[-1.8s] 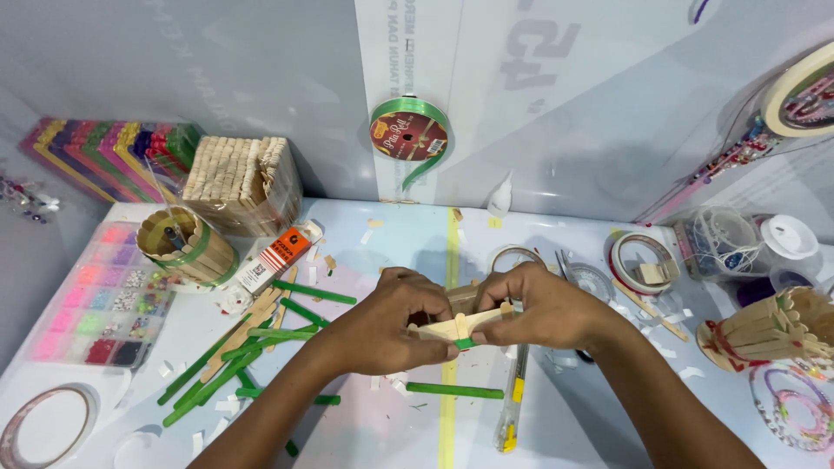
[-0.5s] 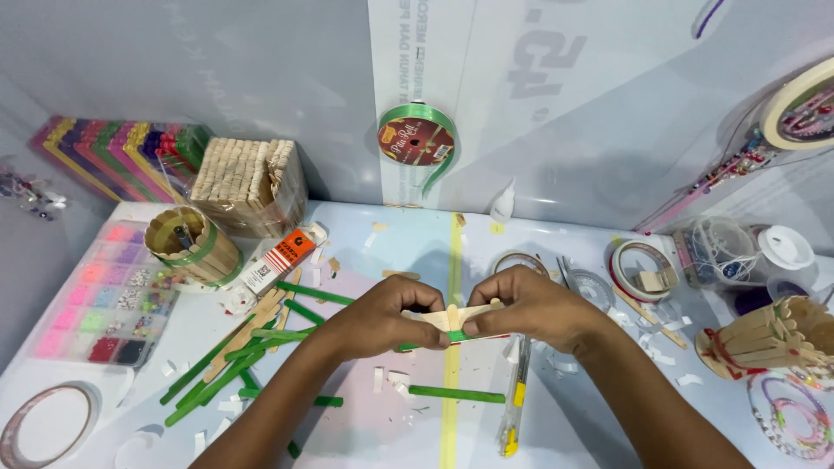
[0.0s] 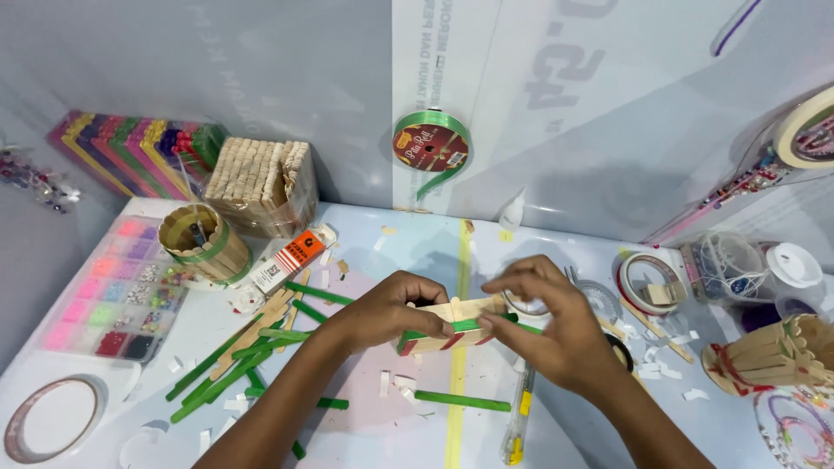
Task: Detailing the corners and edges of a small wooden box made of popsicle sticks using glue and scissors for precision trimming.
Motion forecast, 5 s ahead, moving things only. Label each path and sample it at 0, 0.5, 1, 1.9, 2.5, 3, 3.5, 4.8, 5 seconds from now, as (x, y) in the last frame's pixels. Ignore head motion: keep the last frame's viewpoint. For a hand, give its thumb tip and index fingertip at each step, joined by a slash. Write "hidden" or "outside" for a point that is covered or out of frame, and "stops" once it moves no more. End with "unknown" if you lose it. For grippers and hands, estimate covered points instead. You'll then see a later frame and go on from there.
wooden popsicle-stick box: (452, 326) (452, 326) (449, 324) (443, 324) (442, 324) (440, 324) stops
green popsicle stick: (503, 318) (485, 318) (488, 320) (464, 317) (463, 317) (459, 317) (452, 317) stops
left hand: (452, 331)/(437, 333) (450, 327)/(445, 331) (447, 324)/(437, 329) (447, 321)/(435, 326) (446, 321)/(437, 325) (412, 316)/(445, 301) (412, 311)/(445, 301) (412, 324)/(447, 304) (411, 321)/(443, 300)
right hand: (483, 322)/(482, 292) (499, 327)/(488, 306) (507, 327)/(474, 307) (480, 318)/(465, 305) (476, 322)/(467, 306) (479, 317)/(469, 305) (476, 317)/(464, 302) (472, 312)/(458, 303) (482, 310)/(462, 301)

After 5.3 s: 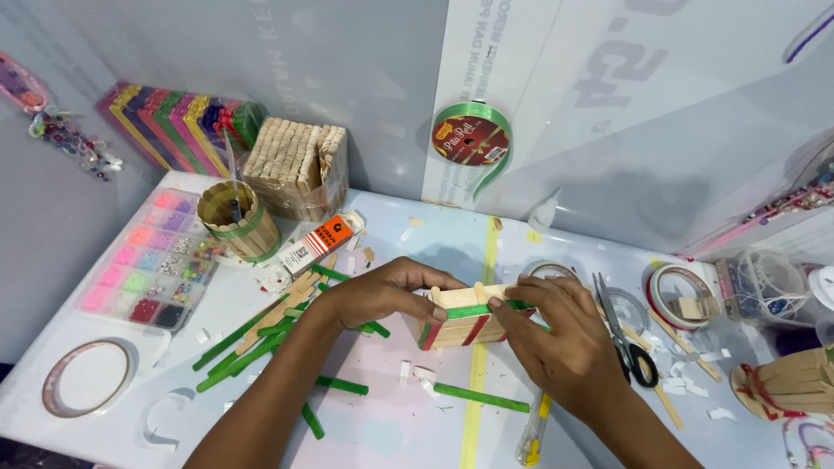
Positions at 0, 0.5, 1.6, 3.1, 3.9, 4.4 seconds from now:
wooden popsicle-stick box: (467, 319) (468, 320) (477, 323) (554, 277) (539, 275) (537, 269)
green popsicle stick: (490, 309) (495, 312) (506, 325) hidden hidden hidden
left hand: (444, 318)/(479, 299) (446, 330)/(479, 310) (449, 346)/(460, 302) (470, 314)/(481, 318) (453, 313)/(469, 313) (449, 325)/(494, 297)
right hand: (506, 318)/(496, 302) (502, 317)/(496, 307) (470, 335)/(463, 327) (510, 331)/(512, 334) (501, 324)/(504, 329) (502, 323)/(504, 319)

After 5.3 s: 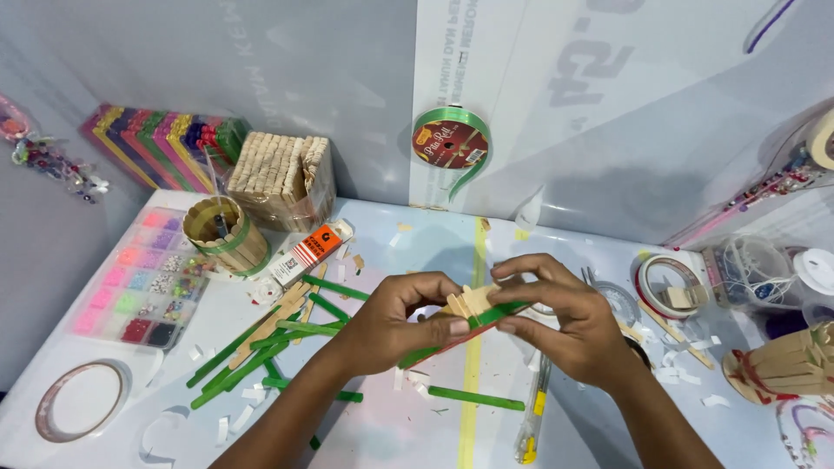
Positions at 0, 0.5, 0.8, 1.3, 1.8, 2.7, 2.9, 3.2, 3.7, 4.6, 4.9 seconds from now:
wooden popsicle-stick box: (459, 322) (413, 290) (413, 277) (414, 275) (425, 277) (467, 282) (469, 281) (469, 283) (464, 276) (458, 271) (430, 264)
black-handled scissors: (623, 339) (623, 339) (623, 339) (639, 333) (634, 335) (634, 337) hidden (621, 320) hidden hidden (648, 305)
green popsicle stick: (499, 313) (514, 316) (536, 321) stops
left hand: (468, 323)/(465, 321) (430, 276)/(424, 271) (436, 272)/(417, 282) (429, 264)/(425, 273) (439, 275)/(427, 285) (473, 332)/(456, 318) (474, 335)/(466, 317) (476, 337)/(470, 317) (471, 331)/(454, 317) (467, 318)/(454, 303) (442, 279)/(437, 276)
right hand: (502, 325)/(490, 296) (517, 329)/(505, 311) (571, 342)/(583, 329) (630, 341)/(624, 335) (609, 361)/(619, 338) (528, 404)/(528, 346) (535, 391)/(523, 340) (532, 387)/(525, 341) (549, 394)/(540, 344) (560, 387)/(553, 335) (602, 347)/(611, 318)

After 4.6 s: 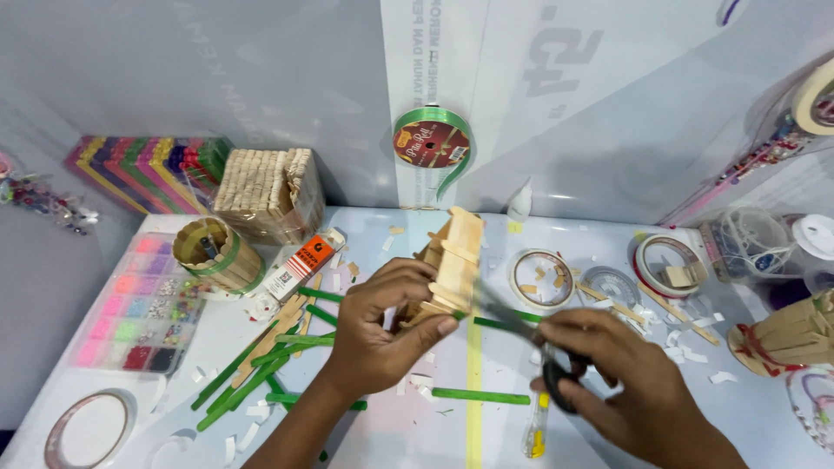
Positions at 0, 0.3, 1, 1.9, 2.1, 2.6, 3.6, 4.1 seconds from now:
wooden popsicle-stick box: (443, 274) (415, 269) (414, 289) (443, 272) stops
black-handled scissors: (537, 340) (604, 308) (623, 335) (549, 347) (546, 353) stops
left hand: (455, 321)/(442, 307) (428, 284)/(423, 280) (437, 286)/(426, 284) (457, 315)/(441, 311) (458, 318)/(438, 317) (459, 322)/(434, 321) stops
right hand: (559, 381)/(546, 330) (602, 336)/(608, 305) (621, 358)/(625, 343) (582, 389)/(558, 343) (578, 392)/(555, 344) (584, 395)/(555, 342) (582, 388)/(553, 344) (578, 384)/(552, 343)

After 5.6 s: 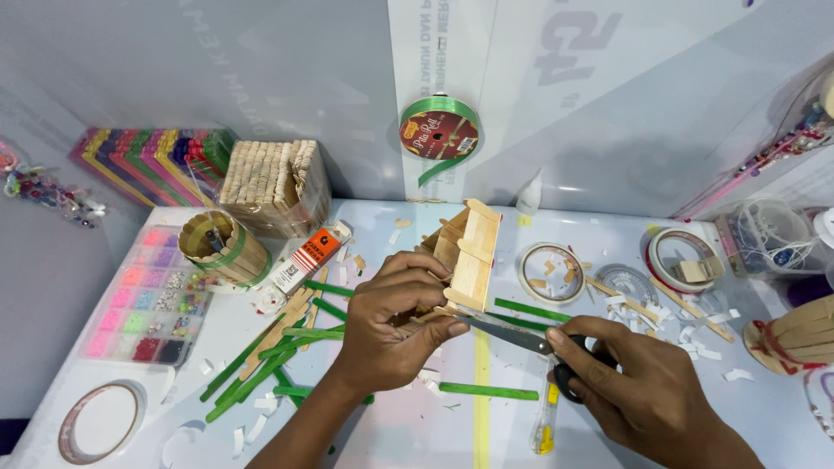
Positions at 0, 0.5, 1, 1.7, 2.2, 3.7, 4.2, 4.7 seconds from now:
wooden popsicle-stick box: (460, 264) (462, 267) (439, 285) (424, 258) (425, 259) (467, 320) stops
black-handled scissors: (545, 347) (564, 354) (556, 342) (626, 316) (616, 348) stops
green popsicle stick: (536, 311) (536, 311) (536, 311) (536, 311) (543, 309) (513, 302) (493, 301) (495, 301)
left hand: (469, 327)/(441, 319) (470, 326)/(443, 320) (461, 300)/(442, 304) (434, 283)/(418, 272) (432, 277)/(420, 274) (452, 305)/(457, 311) (449, 302)/(453, 311) (455, 299)/(455, 311)
right hand: (578, 372)/(554, 336) (578, 372)/(554, 333) (566, 381)/(552, 319) (630, 339)/(639, 329) (555, 330)/(550, 325) (525, 308)/(514, 296) (514, 302)/(502, 292) (512, 298)/(499, 292)

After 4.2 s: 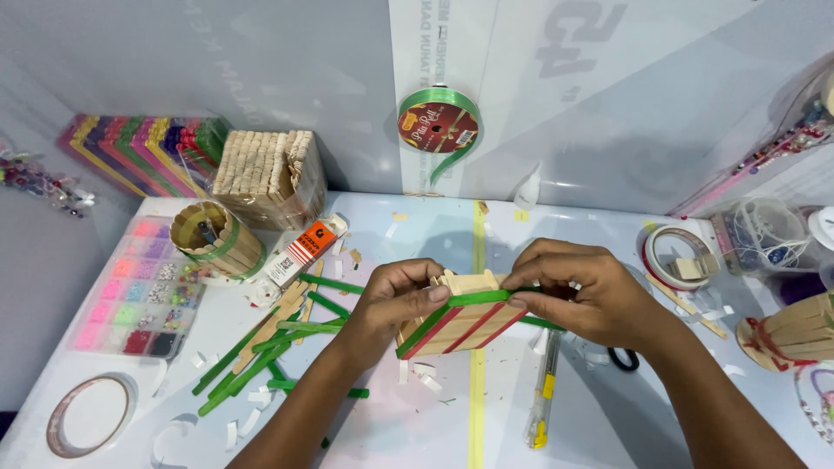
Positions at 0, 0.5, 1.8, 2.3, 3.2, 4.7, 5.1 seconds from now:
wooden popsicle-stick box: (459, 315) (460, 314) (443, 308) (441, 315) (434, 320) (445, 269) (451, 269)
green popsicle stick: (495, 296) (495, 296) (459, 280) (460, 274) (481, 286) (536, 308) (536, 308)
yellow utility knife: (545, 390) (545, 390) (545, 390) (545, 390) (545, 390) (578, 399) (625, 405)
dark green popsicle stick: (534, 322) (534, 322) (534, 322) (534, 322) (534, 322) (534, 322) (568, 349)
left hand: (447, 296)/(451, 305) (454, 294)/(453, 305) (448, 275)/(452, 292) (449, 277)/(456, 281) (466, 291)/(466, 291) (462, 289)/(450, 284) (470, 289)/(460, 292)
right hand: (513, 297)/(500, 287) (511, 293)/(497, 286) (481, 284)/(467, 279) (479, 278)/(466, 268) (488, 287)/(478, 276) (550, 356)/(568, 364) (586, 357)/(598, 362)

